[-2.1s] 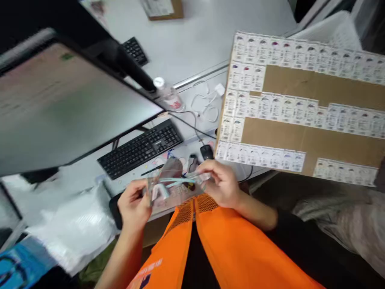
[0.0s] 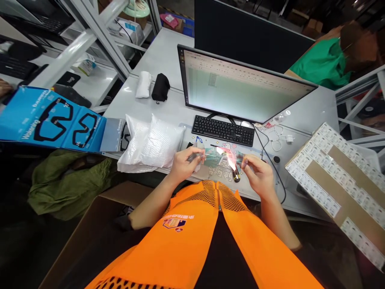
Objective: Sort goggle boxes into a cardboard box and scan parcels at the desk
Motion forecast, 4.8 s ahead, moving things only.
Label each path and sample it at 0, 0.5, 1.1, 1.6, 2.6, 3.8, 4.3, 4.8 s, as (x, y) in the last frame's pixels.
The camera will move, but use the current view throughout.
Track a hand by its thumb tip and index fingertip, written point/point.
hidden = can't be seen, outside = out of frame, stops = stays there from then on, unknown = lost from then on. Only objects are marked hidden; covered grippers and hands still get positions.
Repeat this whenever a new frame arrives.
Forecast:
teal goggle lens in clear sleeve: (220, 157) (224, 158) (252, 156) (253, 162) (231, 166) (219, 173) (224, 163) (220, 166)
grey pouch with blue drawstring: (202, 162) (202, 162) (202, 162) (205, 164) (211, 174) (209, 173) (215, 164) (213, 168)
left hand: (202, 156)/(203, 153) (203, 158)/(205, 156) (216, 168)/(221, 166) (204, 174)/(211, 165) (214, 172)/(216, 173) (213, 171)/(215, 172) (217, 162)/(215, 161) (214, 163)/(214, 163)
right hand: (242, 164)/(240, 167) (242, 164)/(239, 161) (266, 165)/(260, 167) (269, 173)/(264, 173) (240, 172)/(239, 174) (224, 175)/(224, 178) (233, 159)/(229, 159) (223, 166)/(225, 169)

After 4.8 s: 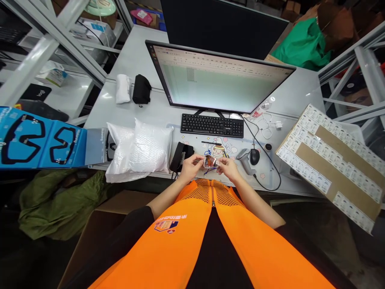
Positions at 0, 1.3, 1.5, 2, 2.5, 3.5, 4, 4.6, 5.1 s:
grey pouch with blue drawstring: (209, 165) (222, 163) (224, 165) (195, 153) (184, 150) (197, 150) (197, 153) (204, 154) (199, 158)
grey barcode scanner: (244, 157) (244, 157) (244, 157) (244, 157) (252, 154) (335, 144) (322, 139) (272, 137) (237, 155)
left hand: (204, 160)/(204, 160) (210, 169)/(209, 151) (214, 173)/(214, 152) (193, 158)/(188, 148) (183, 155)/(176, 147) (195, 154)/(190, 147) (196, 155)/(191, 148) (201, 157)/(197, 147) (195, 163)/(192, 151)
right hand: (214, 161)/(217, 164) (234, 155)/(232, 161) (237, 159)/(235, 164) (232, 158)/(236, 157) (243, 157)/(247, 154) (319, 143)/(317, 147) (314, 132)/(316, 136) (266, 143)/(266, 150) (236, 162)/(242, 156)

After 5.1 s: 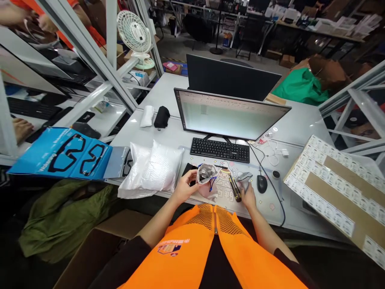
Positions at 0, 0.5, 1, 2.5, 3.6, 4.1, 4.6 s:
grey pouch with blue drawstring: (207, 179) (214, 183) (224, 191) (246, 186) (211, 177) (217, 185) (219, 187)
black zippered goggle case: (189, 171) (189, 171) (189, 171) (189, 171) (205, 180) (216, 187) (217, 186)
left hand: (203, 184)/(201, 173) (209, 188)/(207, 178) (221, 180)/(222, 181) (250, 175)/(246, 183) (203, 185)/(200, 180) (217, 193)/(210, 185) (218, 197)/(210, 183)
right hand: (243, 188)/(249, 182) (228, 185)/(228, 176) (232, 191)/(226, 185) (242, 197)/(237, 181) (217, 171)/(217, 171) (217, 175)/(219, 176) (221, 179)/(216, 179)

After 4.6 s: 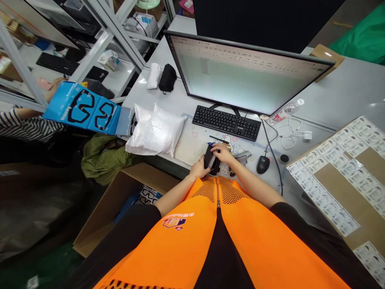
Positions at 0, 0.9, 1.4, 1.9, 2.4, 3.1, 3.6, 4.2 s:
grey pouch with blue drawstring: (212, 160) (212, 161) (213, 161) (214, 161) (213, 158) (213, 150) (212, 141) (213, 143)
black zippered goggle case: (212, 159) (210, 159) (212, 158) (212, 160) (214, 159) (211, 150) (210, 145) (209, 145)
left hand: (209, 168)/(205, 155) (209, 167)/(204, 155) (209, 168)/(205, 155) (210, 170)/(205, 154) (214, 170)/(207, 155) (196, 143)/(213, 144) (195, 139)/(212, 140) (197, 144)/(210, 144)
right hand: (215, 153)/(211, 151) (214, 165)/(209, 161) (210, 168)/(205, 160) (215, 161)/(215, 149) unknown

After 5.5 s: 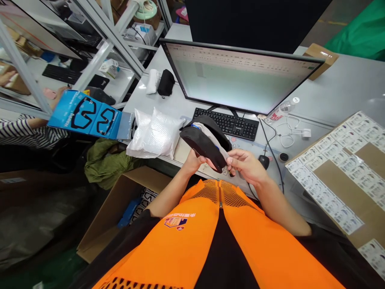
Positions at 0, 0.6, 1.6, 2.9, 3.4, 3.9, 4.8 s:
grey pouch with blue drawstring: (212, 140) (214, 139) (224, 148) (226, 158) (220, 149) (214, 140) hidden
black zippered goggle case: (206, 144) (212, 143) (218, 155) (223, 159) (219, 154) (213, 147) (206, 141)
left hand: (204, 149)/(209, 149) (205, 159)/(214, 143) (206, 155)/(218, 151) (211, 152)/(226, 151) (205, 141)/(219, 145) (197, 135)/(215, 138) (191, 133)/(207, 131)
right hand: (226, 160)/(224, 159) (231, 160)/(230, 161) (237, 162)/(236, 165) (240, 155)/(236, 129) (227, 157)/(232, 133) (220, 163)/(225, 147) (214, 166)/(212, 169)

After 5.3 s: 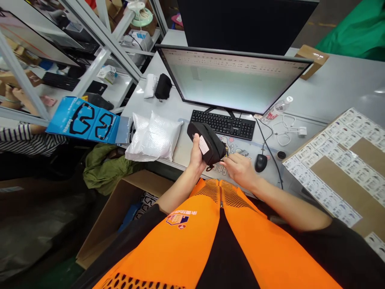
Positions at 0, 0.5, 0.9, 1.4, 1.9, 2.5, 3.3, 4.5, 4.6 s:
black zippered goggle case: (206, 142) (230, 181) (224, 168) (202, 155) (156, 109) (169, 84) (165, 87) stops
white bubble-wrap parcel: (162, 137) (162, 137) (162, 137) (162, 137) (162, 137) (162, 137) (161, 137) (177, 151) (179, 151)
left hand: (196, 133)/(208, 133) (224, 190)/(236, 169) (218, 171)/(225, 156) (200, 160)/(194, 138) (136, 93)/(151, 98) (148, 91)/(144, 83) (143, 124)/(144, 119) (166, 148)/(159, 136) (169, 150)/(159, 136)
right hand: (220, 162)/(223, 168) (238, 152)/(242, 155) (225, 139)/(228, 148) (210, 136)/(212, 142) (142, 111)/(163, 103) (159, 88)/(170, 81) (164, 139)/(173, 137) (177, 163)/(182, 156) (177, 159)/(182, 159)

